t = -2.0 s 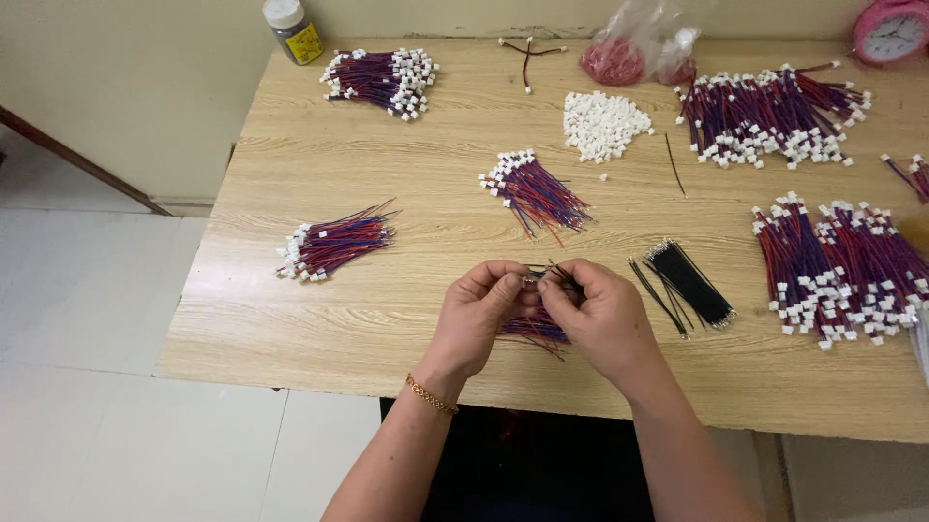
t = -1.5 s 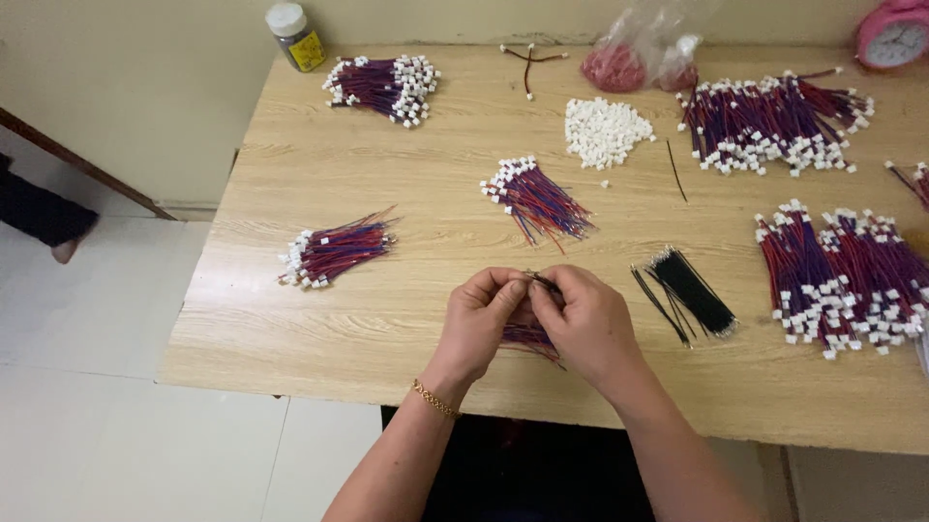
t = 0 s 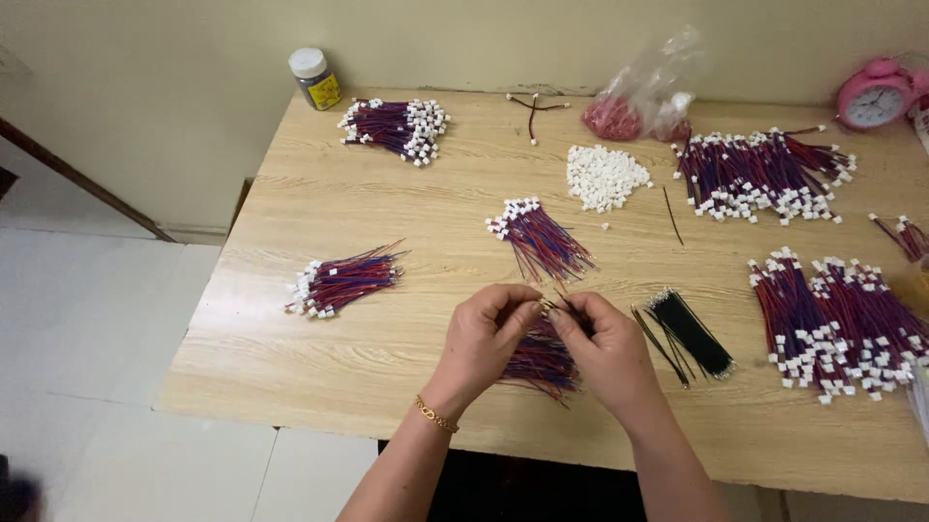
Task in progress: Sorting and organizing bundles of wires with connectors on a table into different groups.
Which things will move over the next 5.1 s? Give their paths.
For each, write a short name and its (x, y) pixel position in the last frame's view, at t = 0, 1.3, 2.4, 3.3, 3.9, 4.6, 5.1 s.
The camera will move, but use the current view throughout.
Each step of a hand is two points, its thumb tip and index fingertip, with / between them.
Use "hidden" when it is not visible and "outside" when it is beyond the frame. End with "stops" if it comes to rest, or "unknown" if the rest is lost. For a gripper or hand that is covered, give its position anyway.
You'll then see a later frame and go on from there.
small bunch of black wires: (578, 316) (560, 330) (576, 306) (592, 306) (591, 317) (594, 326) (598, 334)
white connector with red and blue wires: (546, 307) (535, 324) (533, 312) hidden hidden hidden hidden
white connector with red and blue wires: hidden hidden hidden (522, 258) (520, 254) (520, 231) (518, 281)
left hand: (536, 303)/(538, 296) (521, 324)/(526, 315) (517, 312)/(521, 303) (515, 255)/(514, 241) (513, 254)/(511, 250) (510, 214)/(518, 218) (507, 286)/(506, 272)
right hand: (555, 316)/(555, 309) (544, 331)/(546, 332) (563, 293)/(554, 313) (580, 299)/(575, 305) (576, 313)/(572, 314) (533, 288)/(534, 288) (574, 322)/(571, 326)

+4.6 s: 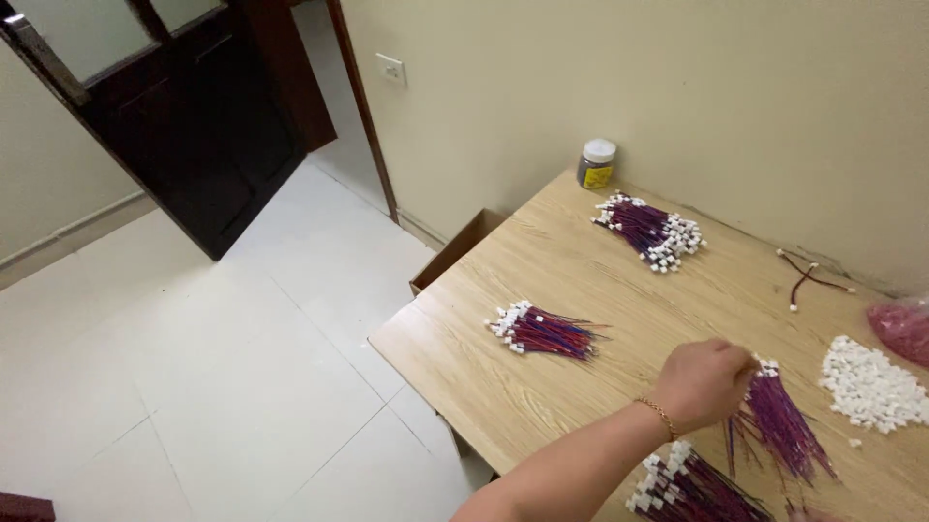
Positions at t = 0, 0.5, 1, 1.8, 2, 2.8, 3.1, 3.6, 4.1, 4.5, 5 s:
small bunch of black wires: outside outside outside outside outside outside outside outside outside (749, 516) (799, 500)
white connector with red and blue wires: (750, 387) (747, 438) (760, 500) (741, 503) (736, 505) (738, 504) (735, 503) (732, 502) (726, 499) (720, 490) hidden
left hand: (750, 366)/(753, 374) (730, 435)/(736, 421) (730, 492)/(737, 485) (708, 488)/(718, 483) (711, 490)/(724, 486) (713, 491)/(722, 485) (714, 492)/(724, 487) (710, 490)/(720, 483) (715, 496)/(725, 488) (702, 410)/(706, 400) (709, 400)/(713, 390)
right hand: (731, 452)/(730, 452) outside outside/(785, 520) (784, 519)/(778, 513) (762, 516)/outside (759, 510)/outside (756, 512)/outside (754, 509)/(752, 515) (742, 498)/(738, 502) (728, 494)/(726, 491) (793, 491)/(779, 494)

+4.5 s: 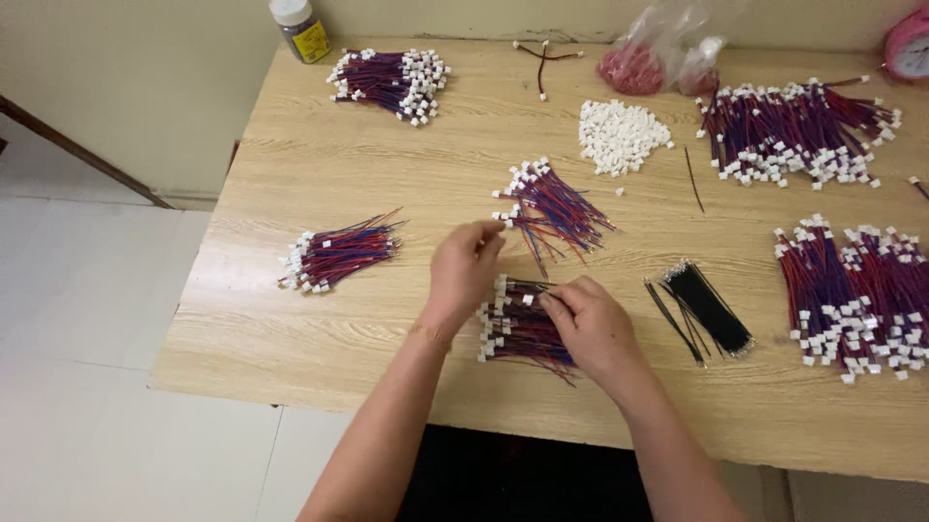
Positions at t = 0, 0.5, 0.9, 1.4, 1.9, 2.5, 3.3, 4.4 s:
small bunch of black wires: (566, 306) (589, 273) (581, 296) (582, 319) (580, 315) (574, 317) (567, 318) (573, 299)
white connector with red and blue wires: hidden (526, 223) (536, 268) (543, 305) (548, 304) (538, 308) (538, 313) (538, 295)
left hand: (504, 240)/(504, 229) (516, 221)/(514, 211) (522, 267)/(525, 258) (533, 300)/(535, 294) (538, 309)/(539, 300) (524, 309)/(529, 296) (522, 315)/(529, 303) (483, 214)/(487, 204)
right hand: (545, 301)/(545, 297) (581, 271)/(577, 276) (559, 285)/(558, 280) (557, 307)/(551, 304) (553, 314)/(556, 305) (551, 315)/(552, 311) (545, 320)/(546, 316) (562, 298)/(552, 295)

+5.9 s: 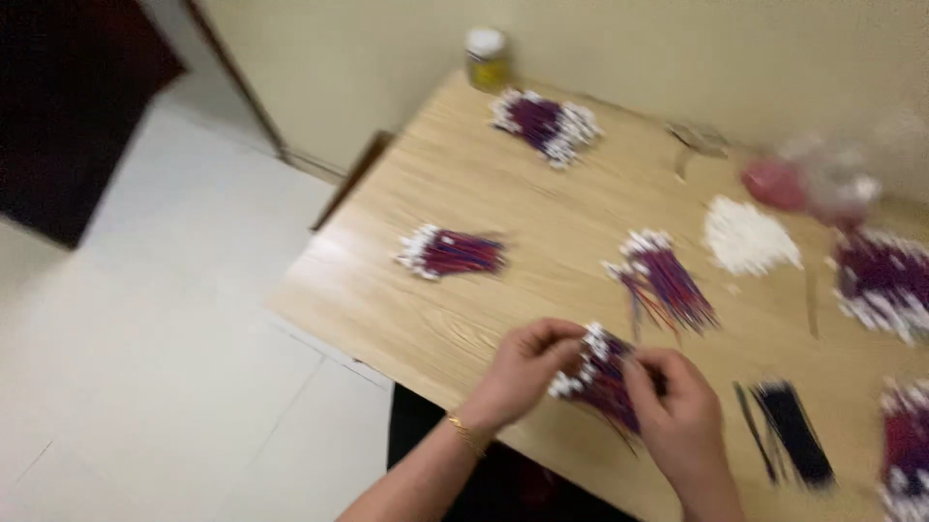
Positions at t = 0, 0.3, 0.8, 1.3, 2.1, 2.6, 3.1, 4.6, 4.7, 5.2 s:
small bunch of black wires: (755, 432) (755, 432) (755, 432) (755, 432) (755, 432) (755, 432) (741, 393) (693, 380) (695, 381) (716, 364)
white connector with red and blue wires: (597, 344) (612, 359) (615, 369) (613, 379) (617, 373) (623, 375) (606, 363) hidden hidden hidden
left hand: (579, 345)/(585, 338) (592, 356)/(598, 350) (598, 365)/(607, 358) (597, 372)/(606, 363) (599, 369)/(608, 360) (611, 372)/(619, 365) (594, 359)/(599, 343) (616, 300)/(618, 287) (604, 280)/(609, 267) (622, 257)/(625, 250)
right hand: (631, 366)/(628, 362) (637, 372)/(632, 373) (626, 381)/(625, 378) (623, 385)/(622, 383) (634, 378)/(630, 376) (634, 376)/(630, 379) (744, 396)/(749, 401) (665, 371)/(669, 368) (665, 371)/(662, 370) (683, 356)/(680, 356)

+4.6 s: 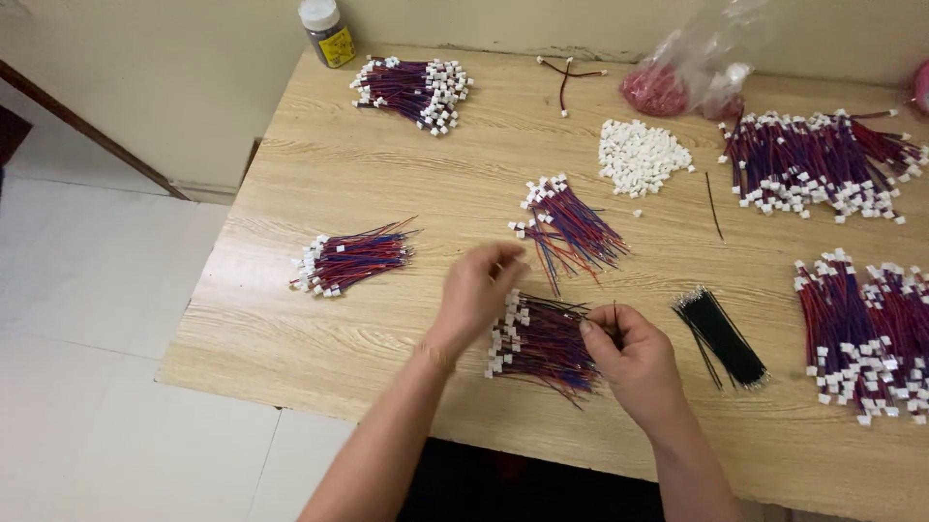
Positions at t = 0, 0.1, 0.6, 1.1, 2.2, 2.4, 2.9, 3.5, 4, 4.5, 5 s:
small bunch of black wires: (611, 331) (613, 331) (624, 310) (629, 326) (593, 358) (586, 353) (570, 341) (606, 304) (595, 323) (591, 342) (590, 346)
white connector with red and blue wires: (534, 242) (532, 236) (533, 230) (552, 292) (557, 338) (552, 337) (546, 327) hidden hidden hidden hidden
white connector with red and blue wires: hidden hidden hidden hidden hidden hidden hidden (528, 233) (512, 263) (555, 321) (554, 322)
left hand: (524, 269)/(524, 255) (511, 250)/(514, 235) (522, 222)/(523, 215) (537, 280)/(539, 273) (536, 330)/(546, 322) (537, 328)/(547, 322) (537, 325)/(544, 322) (514, 228)/(513, 220) (495, 265)/(494, 255) (542, 325)/(548, 322) (525, 322)/(534, 311)
right hand: (585, 328)/(589, 323) (585, 328)/(583, 327) (594, 311)/(592, 311) (592, 317)/(597, 316) (566, 342)/(572, 342) (565, 337)/(568, 340) (548, 334)/(552, 328) (601, 306)/(592, 302) (571, 314)/(570, 309) (562, 333)/(563, 329) (565, 333)/(562, 330)

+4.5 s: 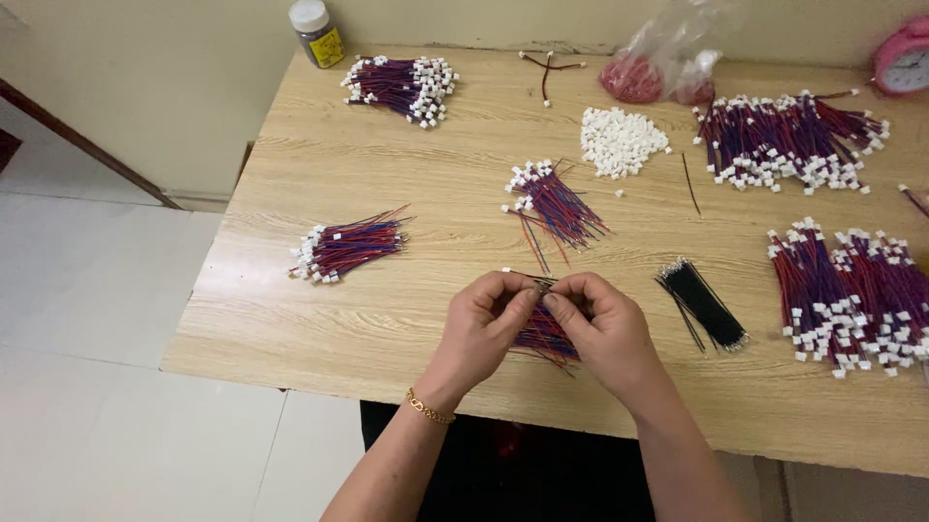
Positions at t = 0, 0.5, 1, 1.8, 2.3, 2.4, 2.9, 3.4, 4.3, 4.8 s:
small bunch of black wires: (576, 302) (574, 302) (563, 305) (560, 302) (560, 300) (558, 300) (600, 259) (603, 280) (566, 303) (563, 307)
white connector with red and blue wires: hidden hidden hidden hidden hidden hidden hidden (531, 210) (535, 296) (533, 301)
left hand: (531, 293)/(536, 290) (515, 294)/(523, 284) (519, 301)/(525, 291) (524, 303)/(529, 294) (530, 306)/(536, 297) (528, 306)/(535, 299) (515, 245)/(515, 233) (522, 211)/(517, 203) (526, 302)/(528, 286) (525, 307)/(529, 290)
right hand: (550, 300)/(550, 296) (552, 296)/(549, 295) (547, 301)/(546, 299) (541, 301)/(547, 304) (539, 298)/(541, 302) (537, 299)/(541, 298) (594, 259)/(586, 255) (585, 274)/(580, 270) (547, 299)/(548, 296) (543, 303)/(547, 302)

